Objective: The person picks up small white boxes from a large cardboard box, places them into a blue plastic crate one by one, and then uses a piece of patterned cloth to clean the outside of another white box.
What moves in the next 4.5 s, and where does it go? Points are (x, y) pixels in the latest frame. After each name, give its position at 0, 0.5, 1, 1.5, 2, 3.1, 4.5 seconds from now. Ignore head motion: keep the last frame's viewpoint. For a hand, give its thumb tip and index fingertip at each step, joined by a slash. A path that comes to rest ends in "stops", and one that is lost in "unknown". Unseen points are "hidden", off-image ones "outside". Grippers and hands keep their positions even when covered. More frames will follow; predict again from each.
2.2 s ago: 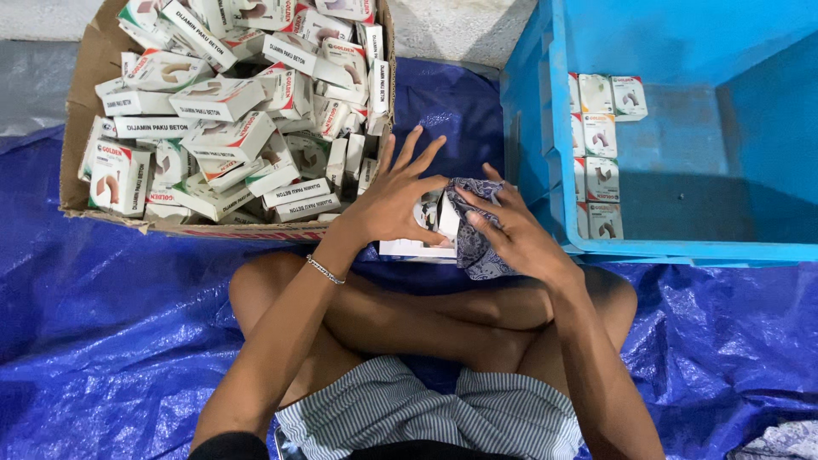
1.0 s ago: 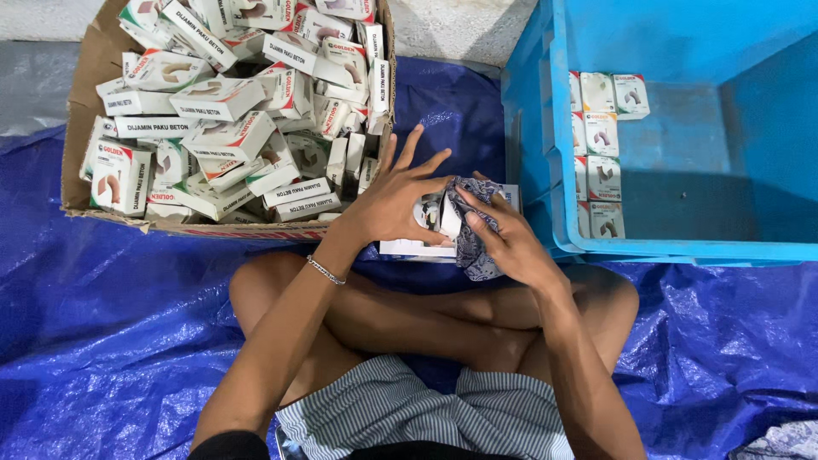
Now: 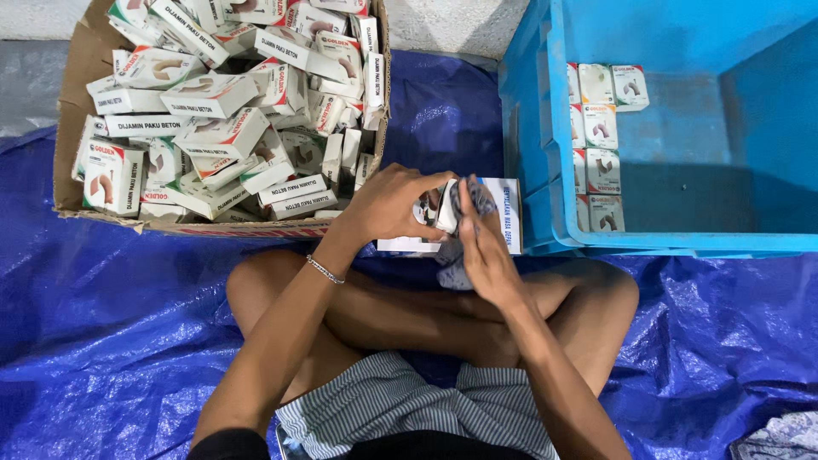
left hand: (437, 239)/(456, 171) (439, 243)/(447, 185) (450, 247)/(461, 172) (448, 253)/(448, 200) (441, 253)/(448, 170) stops
right hand: (470, 218)/(459, 174) (459, 236)/(437, 208) (476, 221)/(460, 180) (485, 225)/(473, 190) (476, 221)/(457, 191) (462, 215)/(444, 209) (473, 196)/(453, 183)

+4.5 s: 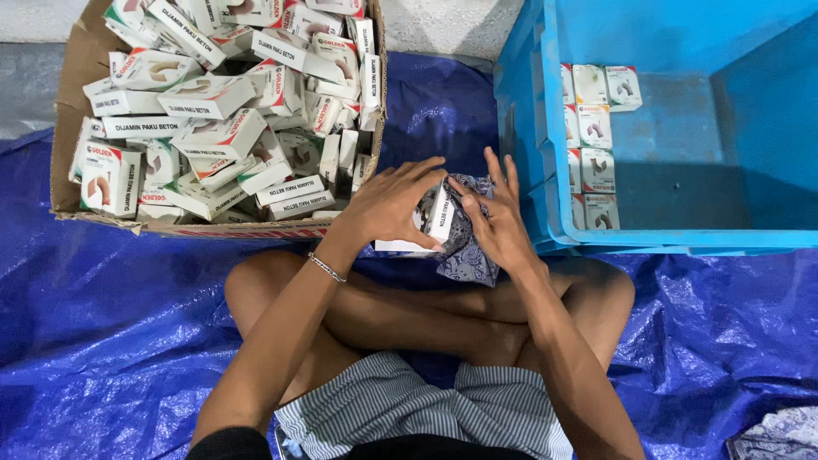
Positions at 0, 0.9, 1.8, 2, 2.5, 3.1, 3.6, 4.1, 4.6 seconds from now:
left hand: (435, 252)/(448, 174) (435, 251)/(445, 173) (436, 251)/(446, 172) (437, 247)/(445, 171) (454, 237)/(453, 160) (442, 228)/(443, 162) (443, 236)/(448, 177) (442, 245)/(440, 191) (440, 246)/(439, 193)
right hand: (469, 195)/(449, 182) (457, 226)/(437, 226) (473, 216)/(441, 203) (476, 210)/(461, 180) (486, 206)/(467, 179) (492, 218)/(464, 193) (469, 196)/(451, 180) (467, 214)/(450, 202) (464, 213)/(446, 212)

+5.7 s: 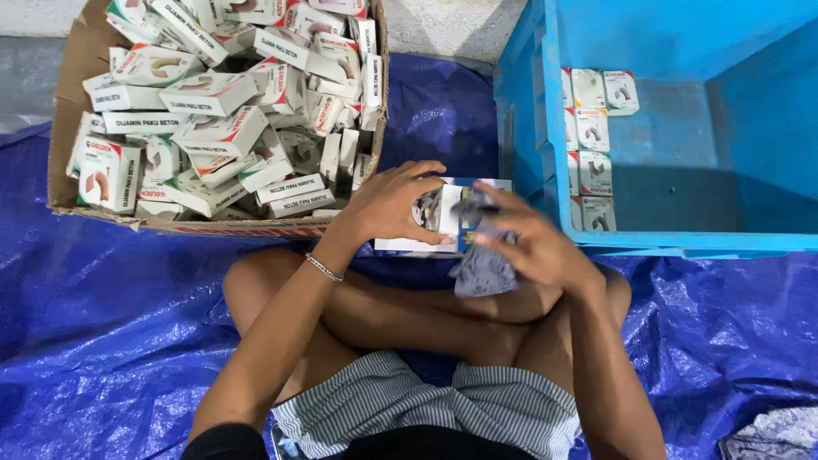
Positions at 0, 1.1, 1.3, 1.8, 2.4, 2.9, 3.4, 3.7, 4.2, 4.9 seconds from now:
blue patterned cloth: (483, 248) (467, 184) (464, 186) (456, 195) (455, 200) (453, 212) (451, 191) (454, 204) (460, 212) (461, 200)
left hand: (445, 248)/(440, 191) (442, 248)/(437, 192) (442, 247)/(434, 193) (446, 250)/(432, 195) (445, 249)/(434, 189) (430, 250)/(433, 196) (443, 245)/(422, 203) (439, 251)/(431, 206) stops
right hand: (475, 242)/(458, 229) (464, 204)/(461, 181) (457, 208)/(455, 191) (451, 216)/(454, 203) (443, 219)/(454, 205) (440, 246)/(449, 228) (449, 196)/(445, 169) (439, 220)/(440, 194) (440, 241)/(441, 230) (440, 207)/(453, 198)

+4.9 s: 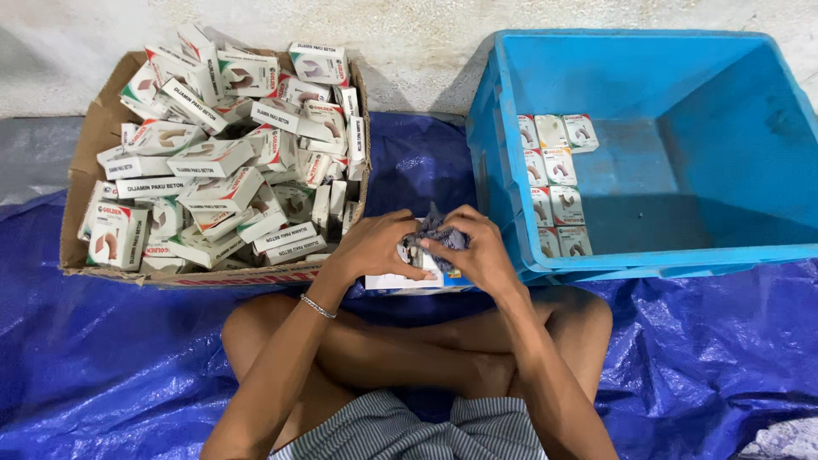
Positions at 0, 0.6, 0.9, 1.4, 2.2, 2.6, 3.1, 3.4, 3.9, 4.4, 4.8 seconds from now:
blue patterned cloth: (442, 238) (446, 232) (443, 254) (450, 231) (471, 236) (457, 240) (449, 233) (453, 256) (450, 247) (464, 240) (449, 251)
stack of small white boxes: (418, 253) (417, 254) (415, 252) (420, 252) (418, 243) (423, 254) (425, 249) (433, 245) stops
left hand: (428, 283)/(417, 242) (426, 283)/(420, 235) (424, 283)/(421, 236) (427, 284)/(422, 239) (420, 272)/(413, 224) (426, 288)/(409, 234) (434, 273)/(417, 233) (434, 275)/(419, 229) stops
right hand: (424, 246)/(435, 237) (428, 236)/(440, 228) (426, 281)/(435, 267) (434, 223)/(442, 219) (465, 223)/(475, 220) (449, 242)/(454, 225) (459, 250)/(452, 216) (448, 274)/(442, 255) (432, 268)/(427, 240) (452, 251)/(452, 224) (428, 270)/(430, 249)

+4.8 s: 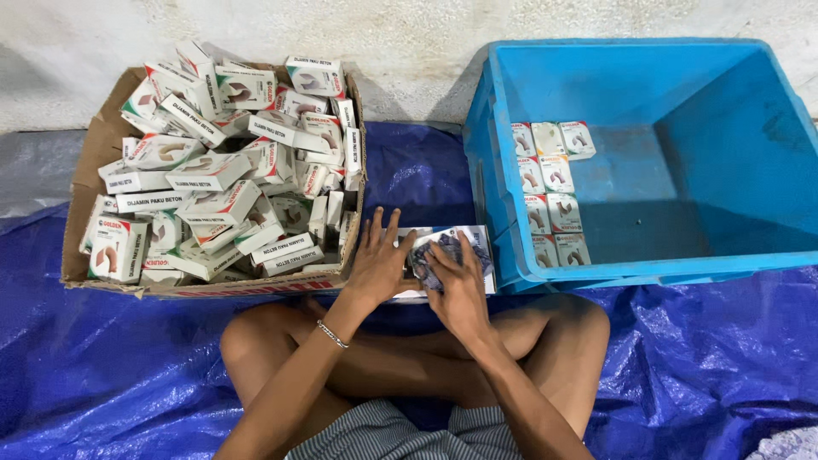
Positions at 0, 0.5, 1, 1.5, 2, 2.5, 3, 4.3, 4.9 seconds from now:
blue patterned cloth: (445, 259) (449, 251) (458, 246) (454, 261) (448, 251) (465, 253) (450, 250) (451, 237) (457, 266)
left hand: (425, 288)/(415, 234) (428, 285)/(413, 232) (429, 281)/(413, 232) (422, 282)/(414, 234) (417, 279)/(412, 234) (425, 281)/(415, 235) (433, 289)/(411, 231) (416, 289)/(423, 214) (424, 275)/(434, 193)
right hand: (423, 278)/(425, 257) (412, 252)/(429, 234) (440, 242)/(453, 228) (432, 269)/(436, 255) (414, 256)/(421, 241) (447, 260)/(451, 242) (428, 260)/(430, 240) (457, 224)/(456, 210) (433, 285)/(446, 219)

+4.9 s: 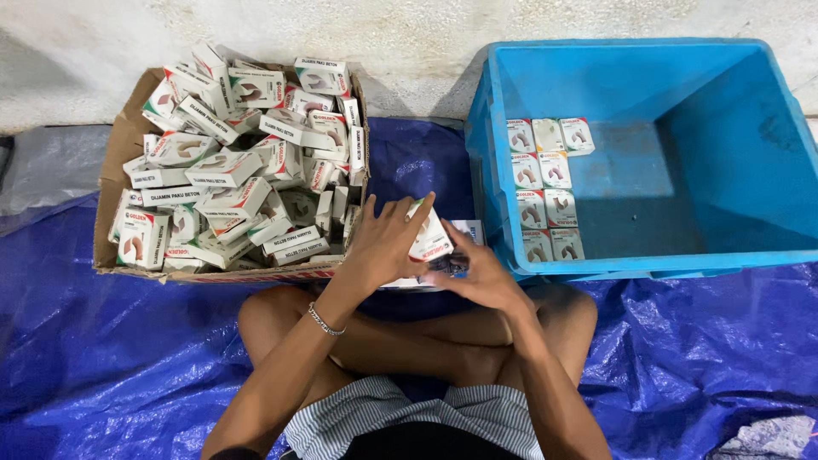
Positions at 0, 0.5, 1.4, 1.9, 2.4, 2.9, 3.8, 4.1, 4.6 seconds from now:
blue patterned cloth: (452, 261) (444, 245) stops
stack of small white boxes: (428, 234) (466, 216) (550, 220) (570, 197) (584, 173) (586, 181) (580, 178) stops
left hand: (422, 268)/(432, 193) (480, 264)/(467, 185) (524, 249)/(544, 181) (551, 226)/(566, 172) (566, 208)/(587, 150) (574, 210)/(588, 162) (568, 197)/(565, 190) (561, 223)/(569, 192) (561, 229)/(565, 196)
right hand: (428, 278)/(442, 217) (475, 235)/(485, 208) (563, 183)/(548, 190) (580, 167)/(569, 171) (585, 200)/(593, 151) (592, 204)/(597, 158) (589, 201)/(592, 159) (580, 199)/(586, 163) (575, 197)/(589, 162)

